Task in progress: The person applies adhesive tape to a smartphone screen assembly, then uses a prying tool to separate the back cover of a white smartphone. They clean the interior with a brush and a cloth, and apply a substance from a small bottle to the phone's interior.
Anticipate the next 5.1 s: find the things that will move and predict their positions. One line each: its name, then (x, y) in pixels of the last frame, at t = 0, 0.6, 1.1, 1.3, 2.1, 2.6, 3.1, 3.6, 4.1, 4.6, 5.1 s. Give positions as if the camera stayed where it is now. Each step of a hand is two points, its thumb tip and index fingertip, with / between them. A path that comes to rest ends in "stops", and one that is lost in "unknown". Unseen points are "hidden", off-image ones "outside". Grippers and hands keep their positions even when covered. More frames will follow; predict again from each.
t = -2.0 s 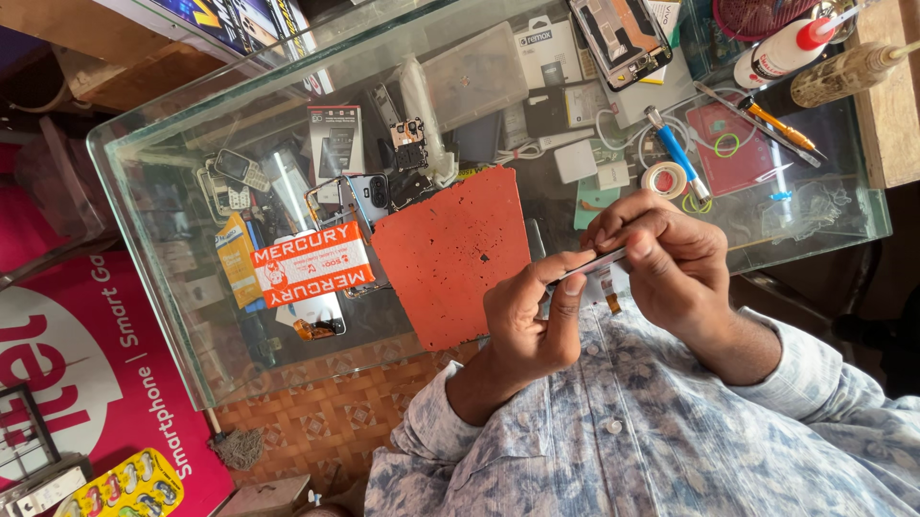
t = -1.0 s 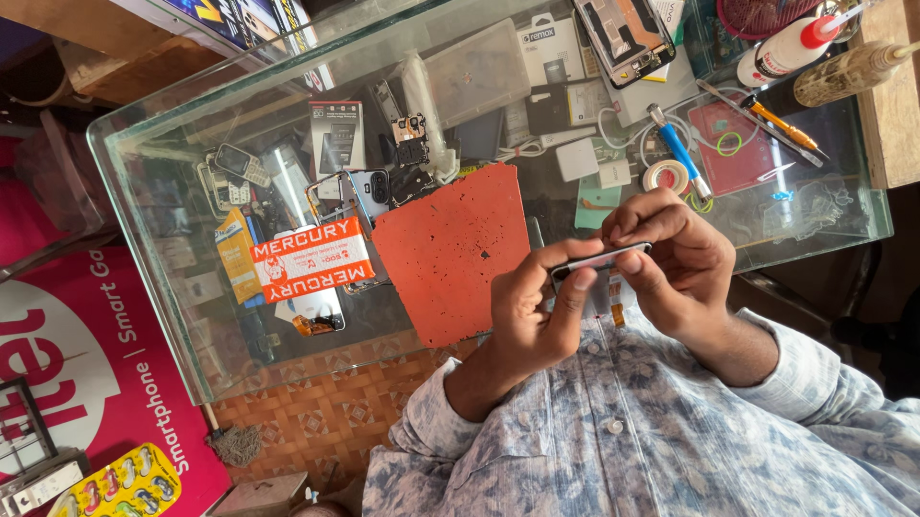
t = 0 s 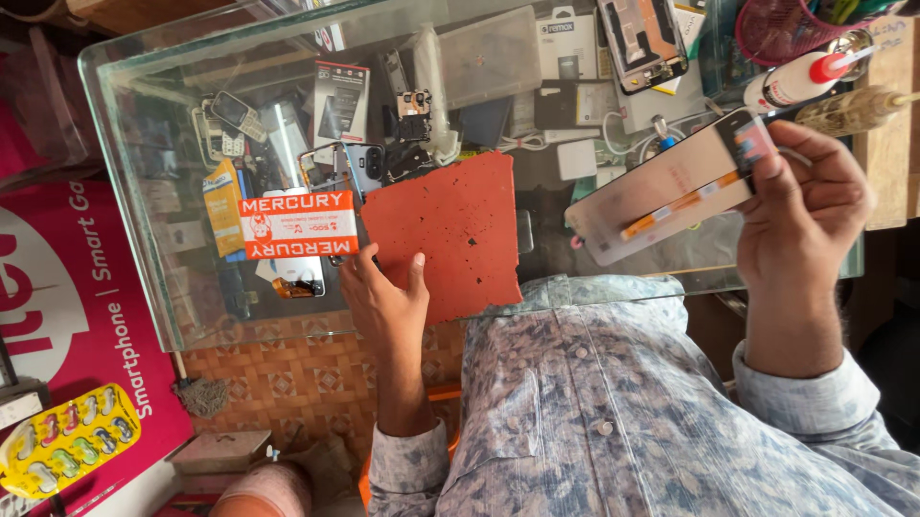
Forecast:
phone screen assembly with orange flex cable: (668, 187) (678, 181) (554, 172) (516, 180) (369, 203) (370, 196) stops
red work mat: (443, 237) (505, 205) (568, 192) stops
white smartphone frame: (643, 34) (643, 34) (643, 34) (643, 34) (684, 12) (633, 39) (578, 166) (572, 182) (582, 173) (580, 163) (576, 159)
blue-handled blade tool: (666, 136) (666, 136) (666, 136) (666, 136) (666, 136) (666, 136) (666, 136) (666, 136) (666, 136) (605, 139) (586, 141)
left hand: (423, 255)/(374, 244) (462, 231)/(436, 211) (518, 218)/(491, 194) (505, 207)/(498, 194) (359, 218)/(342, 209) (441, 199)/(422, 174) (543, 156)/(536, 135) (536, 161)/(524, 143) (539, 160)/(527, 143) stops
right hand: (769, 163)/(771, 146) (770, 179)/(767, 147) (608, 199)/(622, 153) (564, 213)/(577, 181) (665, 73)/(725, 19) (641, 120)/(670, 84) (615, 211)/(603, 203) (782, 136)/(777, 127) (725, 150)/(741, 147) (609, 154)/(615, 137) (585, 158)/(581, 141)

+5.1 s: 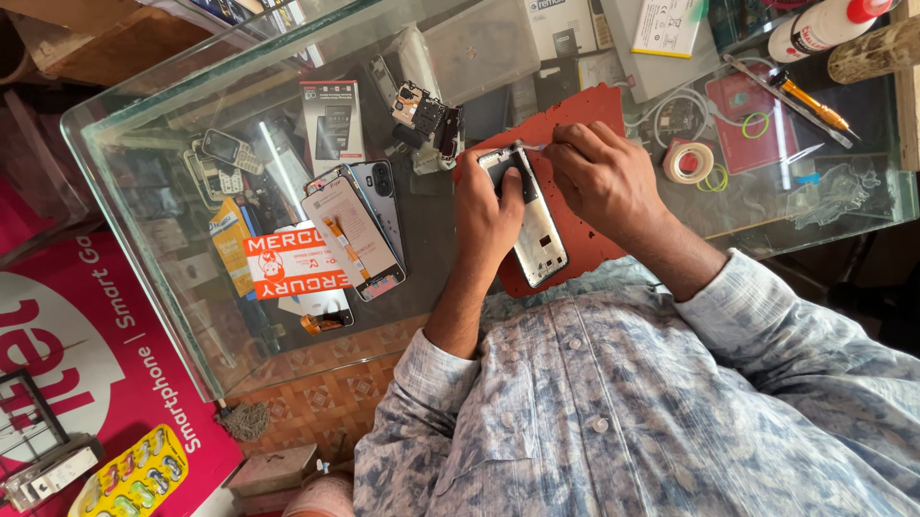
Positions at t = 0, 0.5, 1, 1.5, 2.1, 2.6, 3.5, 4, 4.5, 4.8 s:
white smartphone frame: (523, 214) (522, 215) (525, 210) (525, 211) (525, 211) (525, 211) (524, 206) (520, 198) (507, 176) (532, 211)
blue-handled blade tool: (555, 149) (555, 151) (559, 169) (557, 153) (546, 147) (550, 151) (555, 164) (617, 255) (590, 249) (639, 157)
left hand: (514, 170)/(499, 154) (515, 167)/(501, 153) (514, 167)/(500, 150) (514, 167)/(500, 150) (516, 166)/(498, 153) (515, 165)/(500, 151) (515, 163)/(498, 149) (504, 156)/(486, 139) (486, 158)/(459, 144) (518, 168)/(506, 150)
right hand: (556, 169)/(549, 154) (559, 167)/(550, 151) (573, 192)/(555, 169) (565, 170)/(558, 154) (556, 159)/(549, 146) (560, 168)/(553, 153) (565, 183)/(551, 166) (619, 262)/(612, 254) (597, 262)/(583, 243) (644, 183)/(651, 145)

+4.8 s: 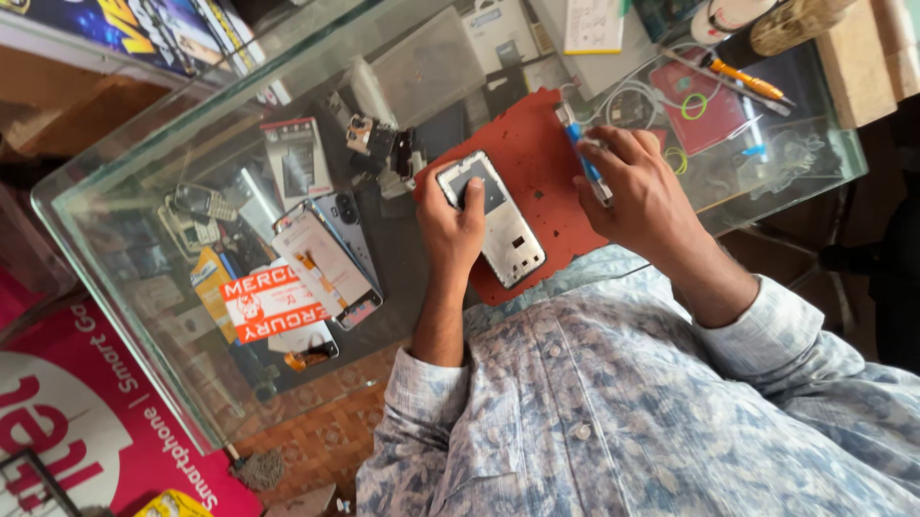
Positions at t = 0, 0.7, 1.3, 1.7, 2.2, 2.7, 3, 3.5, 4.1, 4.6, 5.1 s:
white smartphone frame: (492, 218) (491, 220) (493, 217) (492, 219) (492, 219) (493, 221) (490, 217) (455, 213) (456, 218) (458, 219) (466, 225)
small silver tweezers: (743, 126) (762, 122) (616, 176) hidden hidden hidden hidden hidden hidden hidden hidden
left hand: (472, 179)/(459, 163) (477, 181)/(465, 168) (479, 176)/(465, 163) (478, 176)/(464, 169) (479, 177)/(465, 169) (478, 177)/(464, 166) (476, 174)/(462, 164) (440, 206)/(404, 203) (442, 218)/(405, 211) (442, 218)/(406, 210) (459, 228)/(426, 223)
right hand: (591, 177)/(589, 139) (764, 140)/(767, 143) (593, 160)/(593, 153) (492, 155)/(497, 144) (490, 160)/(494, 152) (519, 214)/(530, 209) (550, 263)/(560, 257) (523, 195)/(526, 188) (520, 197)/(526, 192) (521, 200)/(524, 196) (526, 208)/(529, 202)

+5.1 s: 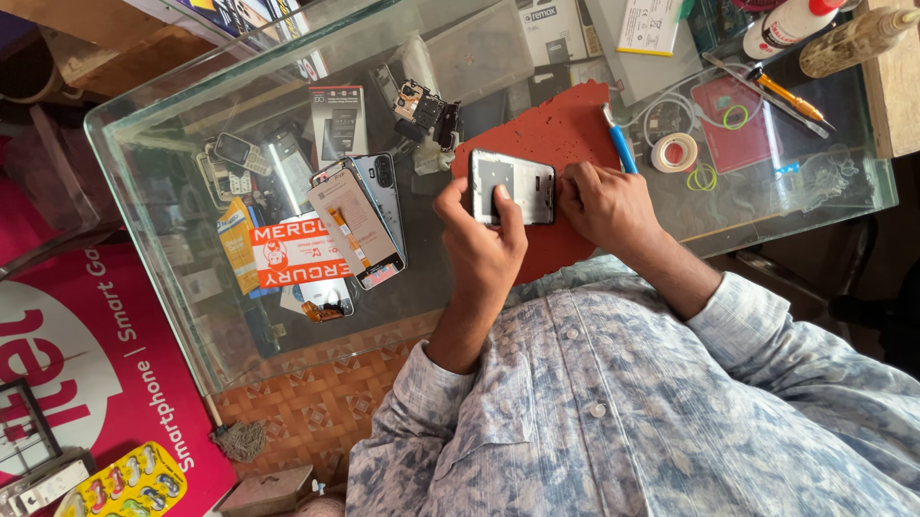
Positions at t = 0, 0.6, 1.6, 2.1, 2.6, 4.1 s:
white smartphone frame: (512, 188) (517, 206) (534, 205) (534, 206) (527, 192) (522, 190)
left hand: (504, 191)/(472, 181) (500, 174)/(486, 160) (526, 161)/(514, 150) (527, 161)/(515, 151) (517, 151)/(506, 143) (502, 183)/(483, 173)
right hand: (566, 187)/(571, 180) (601, 180)/(607, 171) (542, 149)/(549, 140) (541, 153)/(547, 142) (548, 169)/(557, 158) (561, 249)/(565, 239)

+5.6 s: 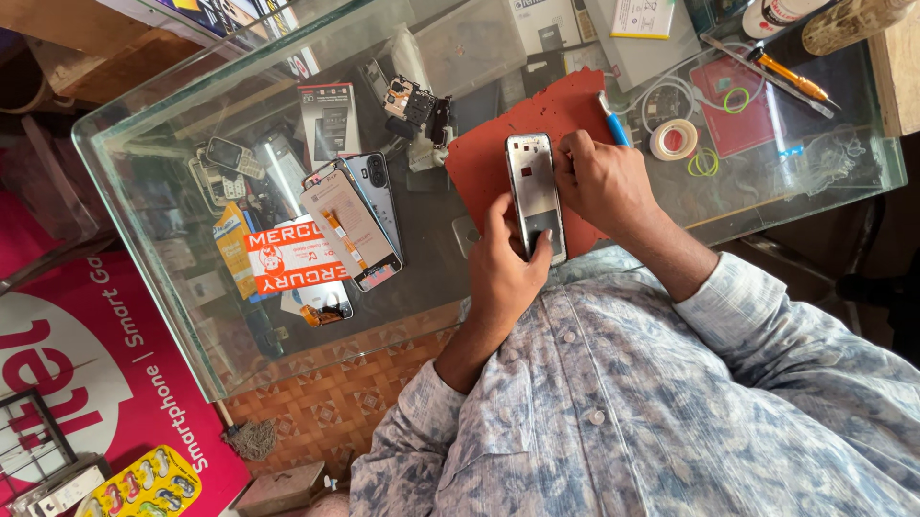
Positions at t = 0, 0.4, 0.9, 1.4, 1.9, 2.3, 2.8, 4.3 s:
white smartphone frame: (535, 198) (542, 197) (545, 192) (525, 194) (514, 185) (515, 184) (517, 184) (531, 187)
left hand: (547, 234)/(512, 194) (556, 227)/(527, 194) (556, 228)/(530, 201) (547, 225)/(518, 205) (533, 210)/(499, 185) (533, 208)/(505, 189) (537, 208)/(509, 189) (541, 212)/(518, 168)
right hand: (560, 160)/(570, 153) (567, 214)/(581, 211) (582, 268)/(590, 258) (590, 246)/(595, 237) (535, 131)/(541, 122) (519, 125)/(528, 122) (543, 181)/(556, 180) (527, 134)/(531, 127)

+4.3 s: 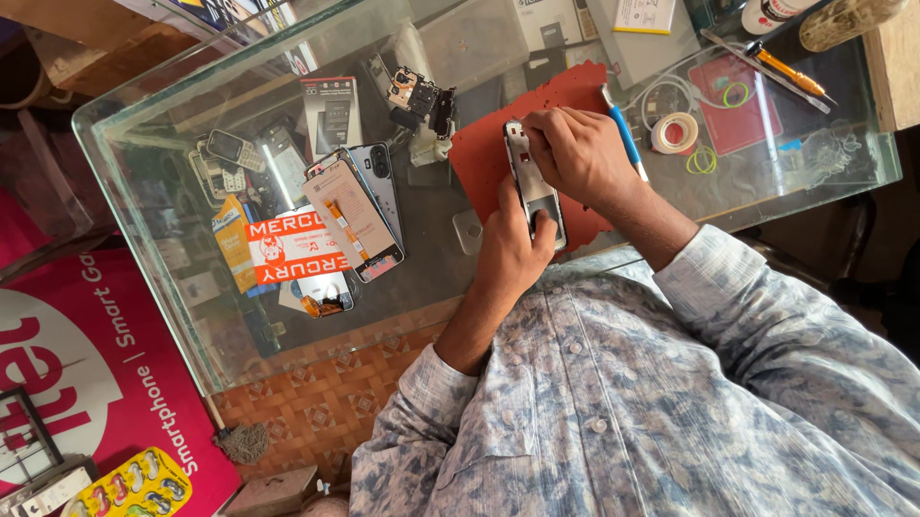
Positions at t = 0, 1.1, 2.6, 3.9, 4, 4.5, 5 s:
white smartphone frame: (533, 187) (535, 186) (535, 181) (506, 211) stops
blue-handled blade tool: (624, 134) (624, 134) (624, 134) (637, 130) (632, 129) (585, 224) (583, 211)
left hand: (543, 211)/(520, 167) (544, 214)/(522, 168) (547, 211)/(523, 177) (531, 211)/(521, 207) (528, 209)/(515, 194) (530, 212)/(492, 179) (532, 212)/(495, 177)
right hand: (530, 133)/(534, 125) (529, 134)/(534, 128) (563, 206)/(580, 203) (628, 147)/(640, 118) (626, 144)/(633, 122) (594, 248)/(583, 210) (582, 250)/(581, 209)

